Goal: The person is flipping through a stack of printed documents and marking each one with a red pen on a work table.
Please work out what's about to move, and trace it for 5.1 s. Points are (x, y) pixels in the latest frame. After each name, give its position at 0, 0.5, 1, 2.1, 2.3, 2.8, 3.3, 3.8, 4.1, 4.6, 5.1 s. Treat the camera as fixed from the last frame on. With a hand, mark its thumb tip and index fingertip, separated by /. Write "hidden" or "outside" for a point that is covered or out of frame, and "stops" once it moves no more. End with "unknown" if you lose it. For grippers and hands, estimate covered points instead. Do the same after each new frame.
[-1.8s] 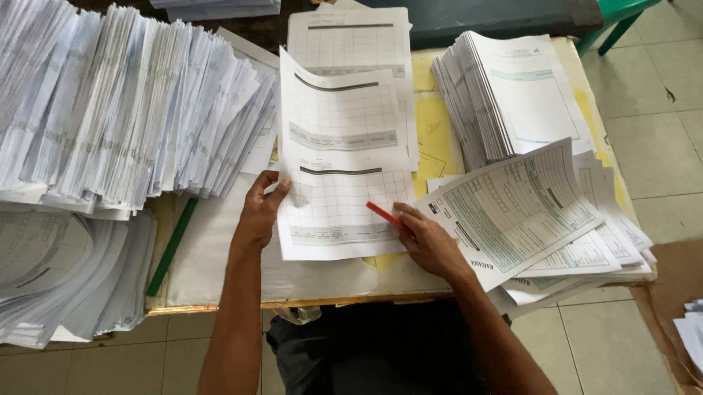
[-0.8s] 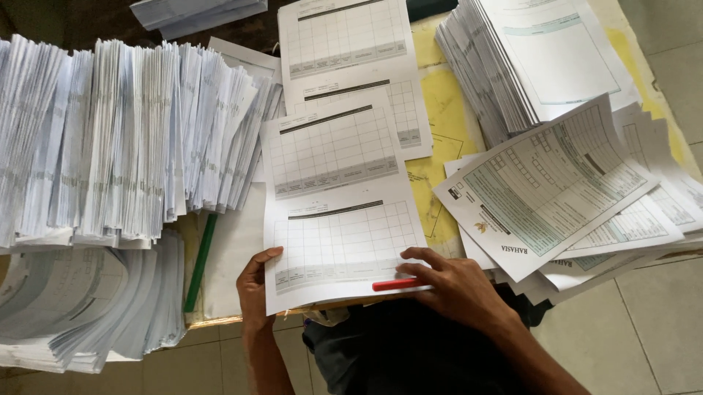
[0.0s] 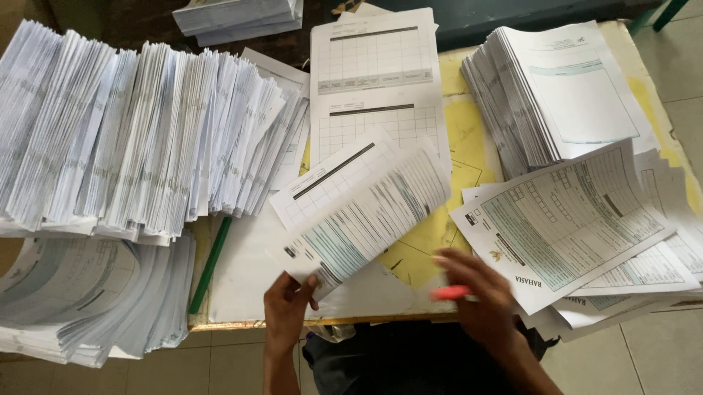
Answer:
red pen: (453, 293) (358, 267) (351, 258) (352, 255) (351, 254) (356, 256) (350, 257) (361, 252) (432, 200) (340, 290) (418, 265)
printed form sheet: (362, 214) (355, 205) (359, 199) (363, 201) (363, 200) (363, 201) (356, 227) (357, 219) (361, 224) (361, 218) (377, 222)
left hand: (315, 277)/(315, 281) (300, 232)/(274, 210) (307, 187)/(304, 176) (308, 178)/(307, 176) (307, 178)/(307, 176) (308, 182)/(306, 181) (300, 205)/(301, 204) (299, 207)/(302, 211) (306, 207)/(304, 209) (300, 205)/(299, 205) (303, 214)/(307, 213)
right hand: (443, 275)/(437, 263) (372, 260)/(359, 246) (367, 254)/(353, 238) (367, 253)/(352, 234) (368, 253)/(352, 234) (368, 256)/(356, 232) (375, 272)/(352, 247) (384, 278)/(361, 250) (441, 232)/(437, 206) (357, 323)/(352, 317) (407, 283)/(408, 258)

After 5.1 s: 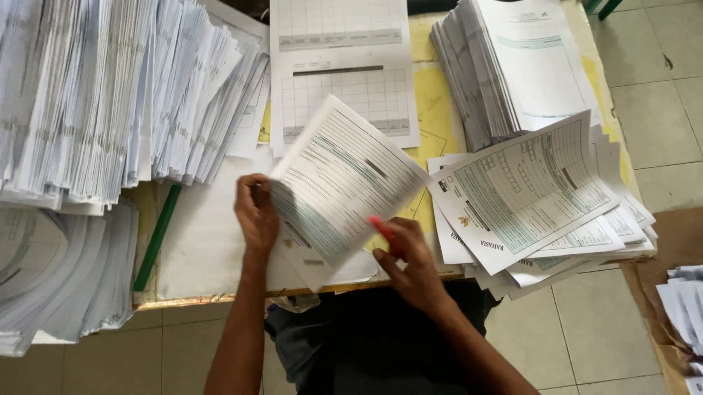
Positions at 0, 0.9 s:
red pen: (384, 232) (584, 244)
printed form sheet: (343, 189) (555, 190)
left hand: (262, 181)/(266, 179) (471, 152)/(474, 138)
right hand: (373, 250)/(375, 224) (562, 251)/(571, 236)

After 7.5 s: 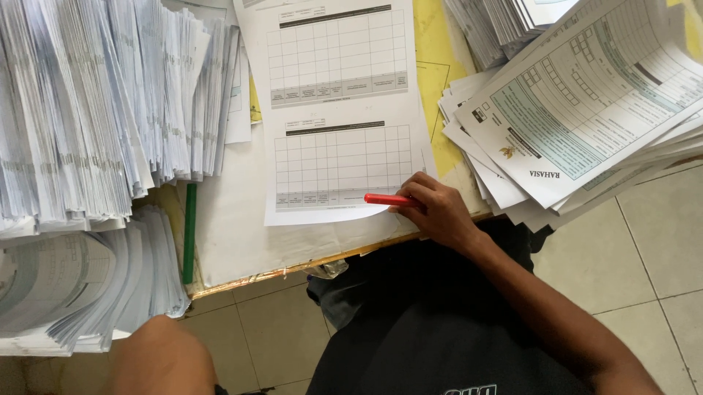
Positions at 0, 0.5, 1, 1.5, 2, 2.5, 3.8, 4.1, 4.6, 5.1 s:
red pen: (390, 200) (391, 199) (394, 202) (456, 214) (392, 218) (365, 211) (358, 201) (338, 212) (405, 119) (332, 250)
printed form sheet: (343, 115) (342, 115) (333, 112) (307, 163) (340, 201) (342, 191) (335, 186) (320, 161) (323, 166) (325, 149)
right hand: (394, 206)/(397, 199) (395, 206)/(397, 199) (391, 209)/(401, 202) (438, 223)/(444, 217) (402, 225)/(387, 210) (375, 219)/(366, 203) (370, 210)/(357, 194) (370, 222)/(347, 214) (423, 142)/(407, 122) (360, 258)/(343, 257)

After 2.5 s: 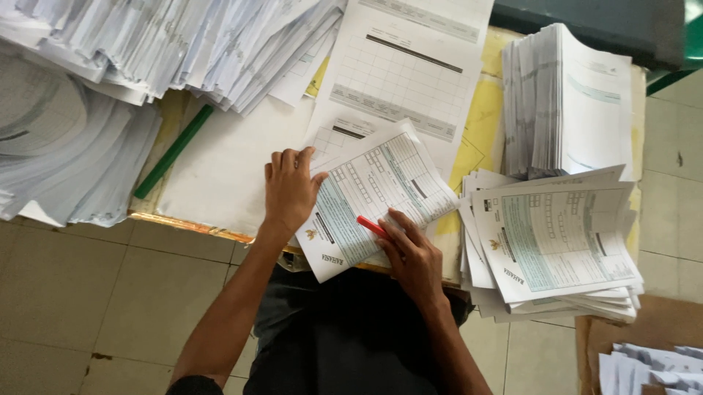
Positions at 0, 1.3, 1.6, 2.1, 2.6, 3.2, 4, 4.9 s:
red pen: (373, 228) (374, 217) (347, 215) (442, 175) (320, 246) (456, 231) (517, 240) (629, 315)
printed form sheet: (377, 201) (379, 194) (374, 166) (368, 171) (372, 158) (429, 186) (520, 212) (542, 232)
printed form sheet: (395, 104) (395, 104) (395, 104) (395, 104) (395, 104) (395, 104) (400, 125) (404, 135)
printed form sheet: (555, 241) (555, 241) (555, 241) (555, 241) (555, 241) (555, 241) (555, 241) (618, 290)
left hand: (327, 174)/(312, 151) (331, 160)/(328, 156) (325, 137)/(322, 134) (325, 138)/(322, 135) (316, 130)/(314, 127) (354, 154)/(358, 151) (351, 158)/(327, 106) (460, 268)/(477, 261)
right hand: (377, 240)/(378, 222) (380, 229)/(378, 210) (369, 239)/(356, 222) (445, 200)/(442, 178) (342, 266)/(326, 257) (434, 237)/(438, 228) (517, 251)/(524, 229) (601, 315)/(614, 302)

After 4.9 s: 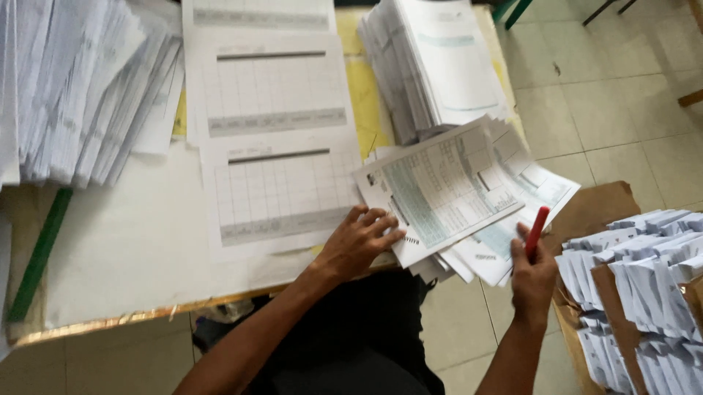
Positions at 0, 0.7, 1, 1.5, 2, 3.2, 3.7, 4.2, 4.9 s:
red pen: (536, 233) (520, 245) (400, 187) (375, 147) (388, 180) (292, 229) stops
printed form sheet: (442, 189) (461, 203) (455, 191) stops
printed form sheet: (280, 148) (280, 148) (281, 144) (275, 151) (287, 193) (289, 169) stops
printed form sheet: (522, 214) (522, 224) (522, 229) hidden hidden hidden hidden hidden hidden
left hand: (389, 249)/(399, 238) (413, 259)/(420, 240) (240, 191)/(209, 170) (218, 177)/(186, 147) (190, 234)/(212, 213) (208, 158)/(200, 139) (214, 155)/(197, 146) (211, 149)/(195, 145) (203, 147)/(194, 148)
right hand: (515, 241)/(522, 226) (497, 248)/(490, 246) (394, 204)/(389, 190) (360, 168)/(353, 158) (365, 205)/(355, 197) (300, 221)/(288, 199) stops

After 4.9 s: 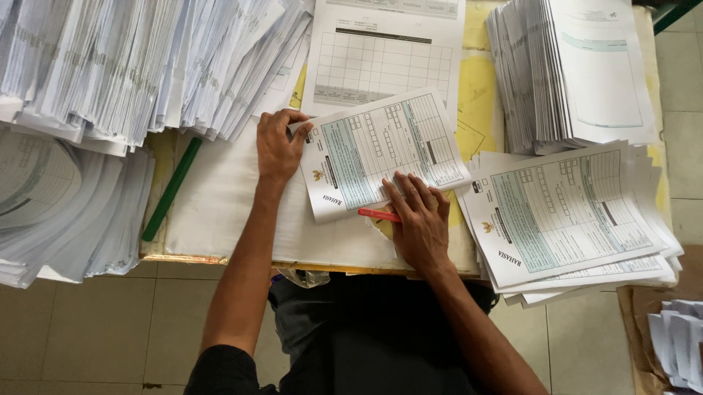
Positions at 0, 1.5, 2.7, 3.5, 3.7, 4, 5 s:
red pen: (380, 215) (402, 175) (601, 270) (456, 213) (403, 160) (383, 127) (461, 295)
printed form sheet: (384, 154) (382, 146) (569, 205) (555, 215) stops
printed form sheet: (384, 42) (384, 42) (384, 42) (399, 32) (398, 30) (386, 22) (387, 155)
left hand: (313, 122)/(304, 121) (309, 125)/(304, 126) (331, 126)/(329, 101) (326, 113)/(322, 113) (328, 114)/(321, 113) (326, 111)/(323, 107) (334, 249)/(337, 243)
right hand: (388, 209)/(382, 184) (416, 204)/(399, 165) (584, 260)/(596, 235) (455, 210)/(455, 182) (412, 157)/(412, 131) (403, 120)/(398, 123) (451, 248)/(445, 236)

